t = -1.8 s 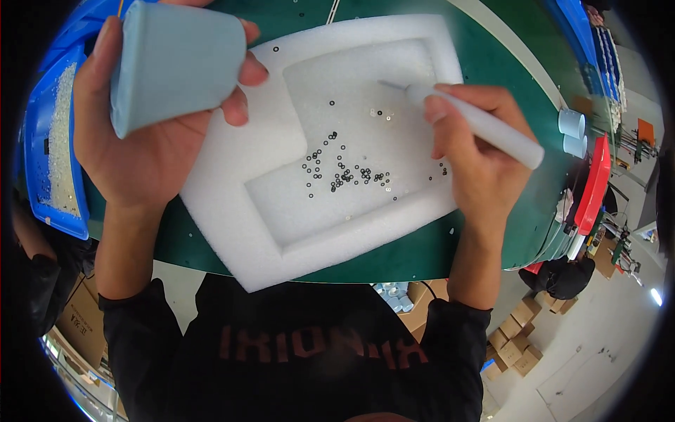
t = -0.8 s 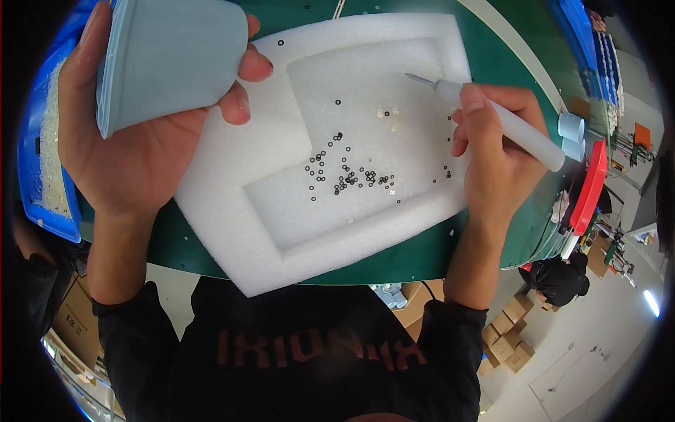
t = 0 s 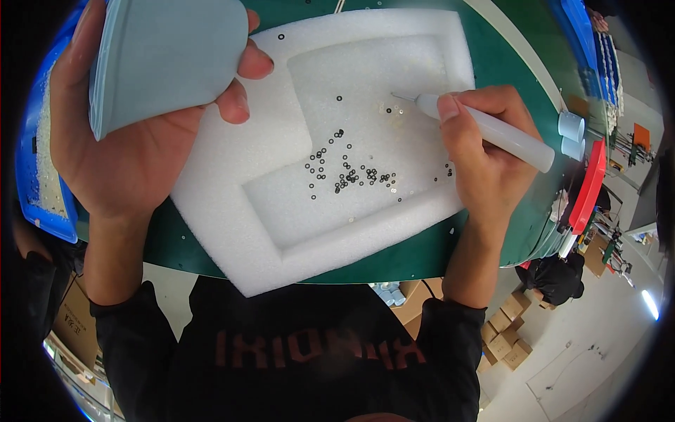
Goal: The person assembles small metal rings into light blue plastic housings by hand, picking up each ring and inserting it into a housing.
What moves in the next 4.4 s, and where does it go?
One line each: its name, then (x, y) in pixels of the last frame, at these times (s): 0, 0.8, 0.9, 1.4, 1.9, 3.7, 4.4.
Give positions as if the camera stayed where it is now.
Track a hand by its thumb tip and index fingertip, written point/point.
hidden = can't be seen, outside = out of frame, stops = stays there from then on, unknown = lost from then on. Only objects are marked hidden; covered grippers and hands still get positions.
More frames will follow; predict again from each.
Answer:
white pen-shaped tool with metal tip: (485, 128) (445, 175) (442, 166) (410, 172) (428, 145) (397, 189) (368, 233)
light blue plastic housing: (167, 58) (176, 66) (180, 59) (211, 84) (268, 14) (334, 97) (301, 100)
left hand: (72, 42)/outside (106, 22)/outside (113, 13)/outside (119, 54)/outside outside (308, 135)/(310, 82) (290, 128)/(305, 36)
right hand: (435, 105)/(453, 109) (397, 167)/(416, 153) (395, 161)/(413, 148) (406, 178)/(430, 160) (431, 163)/(436, 140) (349, 182)/(359, 115) (371, 191)/(359, 128)

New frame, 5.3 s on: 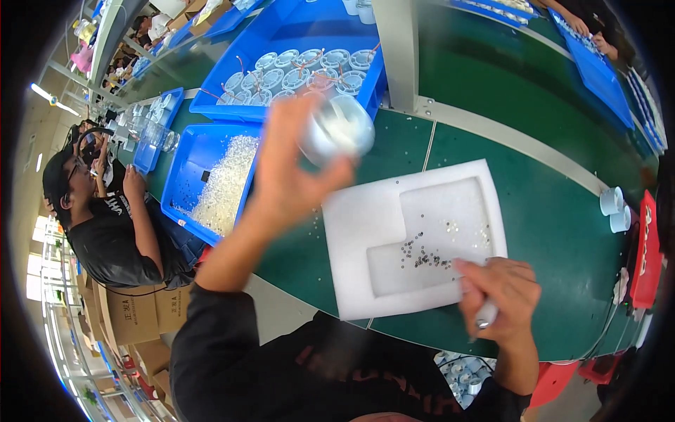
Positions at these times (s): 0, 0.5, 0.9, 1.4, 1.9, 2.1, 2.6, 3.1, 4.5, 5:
white pen-shaped tool with metal tip: (486, 311) (619, 252) (622, 248) (627, 237) (498, 224) (502, 258) (498, 285) (504, 278) (480, 275) (472, 269)
light blue plastic housing: (337, 131) (249, 66) (244, 64) hidden hidden hidden hidden hidden hidden hidden
light blue plastic housing: (620, 219) (620, 219) (625, 213) (612, 242) (385, 176) (387, 171) (413, 189) (372, 187) (405, 192) (398, 184)
left hand: (340, 153)/(326, 97) (265, 52)/(246, 56) (251, 50)/(236, 56) (339, 194)/(351, 141) (390, 211)/(405, 154) (388, 196)/(403, 152) (388, 196)/(400, 158) (362, 210)/(398, 178) (374, 207)/(402, 180) (345, 163)/(391, 162)
right hand: (472, 282)/(467, 257) (617, 250)/(629, 238) (618, 229)/(632, 206) (615, 233)/(617, 220) (489, 239)/(502, 198) (494, 273)/(497, 205) (470, 273)/(485, 268) (476, 267)/(490, 272) (451, 277)/(483, 241) (478, 282)/(481, 257)

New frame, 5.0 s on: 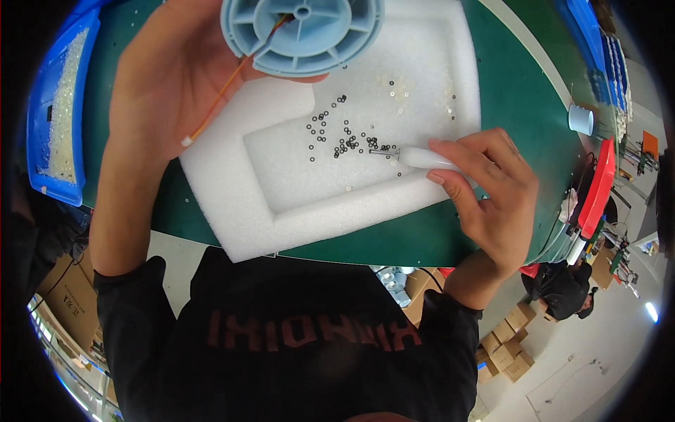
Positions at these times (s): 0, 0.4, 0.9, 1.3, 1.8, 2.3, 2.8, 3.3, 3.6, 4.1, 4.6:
white pen-shaped tool with metal tip: (427, 159) (438, 146) (388, 121) (405, 167) (451, 137) (428, 203) (404, 205) (389, 235) (419, 253) (549, 202) (596, 176)
light blue plastic housing: (303, 27) (331, 30) (332, 36) (370, 98) (332, 32) (354, 53) (374, 73) (370, 100) (375, 94) hidden hidden
light blue plastic housing: (580, 119) (580, 119) (580, 119) (580, 119) (580, 119) (580, 119) (580, 119) (580, 119) (580, 119) (573, 117) (589, 135)
left hand: outside (270, 2)/(312, 9) (300, 32)/(316, 23) (345, 134)/(351, 78) (348, 111)/outside (365, 126)/(439, 104) (327, 120)/(402, 76) (318, 114)/(418, 61) (319, 101)/(403, 17) unknown
right hand: (435, 179)/(443, 145) (432, 169)/(432, 148) (395, 149)/(400, 133) (393, 166)/(385, 137) (430, 143)/(454, 106) (401, 182)/(401, 130) (381, 195)/(381, 129) (362, 198)/(396, 126) (393, 219)/(394, 174) (563, 128)/(574, 122) (596, 154)/(588, 149)

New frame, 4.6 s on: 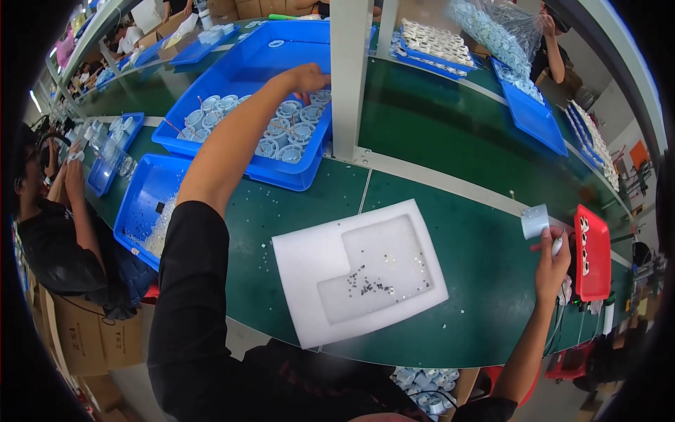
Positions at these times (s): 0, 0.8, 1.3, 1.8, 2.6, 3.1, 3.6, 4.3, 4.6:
white pen-shaped tool with metal tip: (557, 244) (449, 260) (450, 276) (441, 276) (441, 267) (440, 269) (437, 263) (412, 290) (411, 286)
light blue plastic housing: (535, 222) (342, 217) (334, 221) (334, 223) (334, 226) (338, 225) stops
left hand: (331, 75)/(318, 88) (331, 241)/(341, 191) (331, 239)/(339, 183) unknown
right hand: (547, 229)/(544, 231) (449, 248)/(443, 211) (420, 268)/(428, 264) (413, 270)/(422, 268) (413, 262)/(421, 256) (412, 265)/(426, 255) (414, 264)/(431, 251) (403, 290)/(412, 277) (407, 290)/(419, 275)

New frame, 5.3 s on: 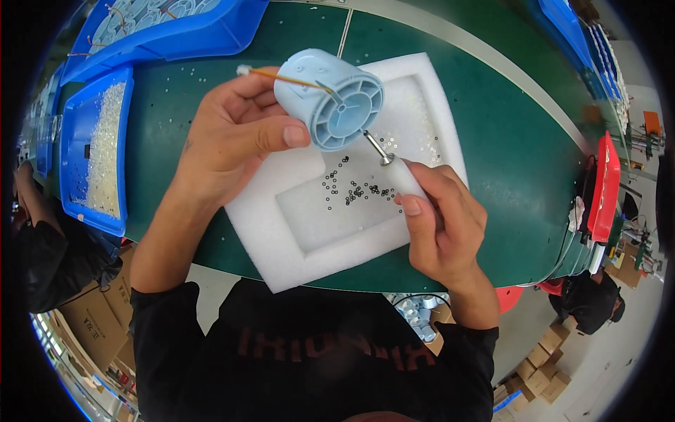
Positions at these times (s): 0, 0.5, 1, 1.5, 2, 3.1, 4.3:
white pen-shaped tool with metal tip: (405, 181) (395, 175) (389, 177) (365, 155) (368, 179) (371, 225) (493, 261)
light blue plastic housing: (328, 99) (336, 107) (327, 108) (324, 103) (333, 146) (360, 143) hidden
left hand: (298, 135)/(308, 73) (312, 140)/(322, 101) (299, 132)/(311, 97) (302, 129)/(309, 89) (314, 181)/(324, 142) (338, 163)/(354, 113) outside
right hand: (400, 195)/(406, 166) (393, 191)/(400, 160) (389, 193)/(406, 162) (387, 186)/(394, 158) (377, 196)/(381, 177) (367, 231)/(365, 170) (490, 273)/(515, 253)

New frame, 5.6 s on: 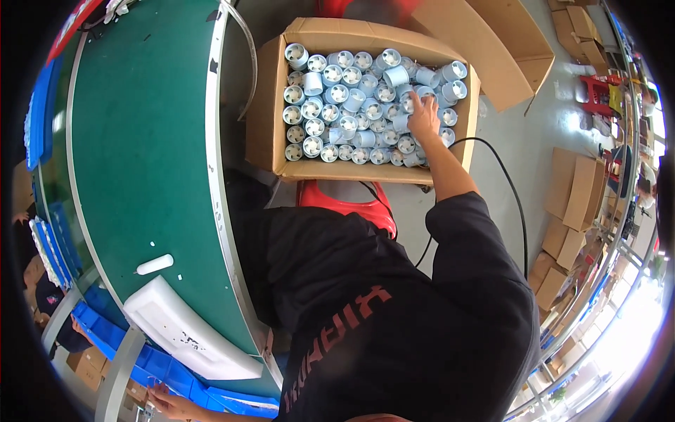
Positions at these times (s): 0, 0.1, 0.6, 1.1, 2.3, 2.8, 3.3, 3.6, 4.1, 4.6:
light blue plastic housing: hidden hidden hidden hidden (406, 104) (225, 169) (86, 237) (82, 222) (90, 225) (90, 225)
light blue plastic housing: hidden hidden hidden hidden (421, 96) outside (85, 158) (94, 140) (94, 135) (111, 241)
light blue plastic housing: hidden hidden hidden hidden (424, 74) hidden (56, 139) (65, 130) (62, 133) (86, 139)
light blue plastic housing: hidden hidden hidden hidden hidden hidden (90, 187) (107, 153) (112, 139) (112, 139)
left hand: (149, 391)/(145, 386) (153, 389)/(149, 384) (158, 402)/(151, 393) (153, 390)/(145, 381) (146, 371)/(137, 359) (131, 164)/(155, 114) (69, 211)/(82, 201) (77, 201)/(75, 198) (108, 146)/(79, 144) (125, 241)/(93, 234)
right hand: (416, 118)/(411, 92) (416, 117)/(409, 91) (416, 109)/(407, 90) (413, 127)/(405, 101) (439, 92)/(437, 82) unknown

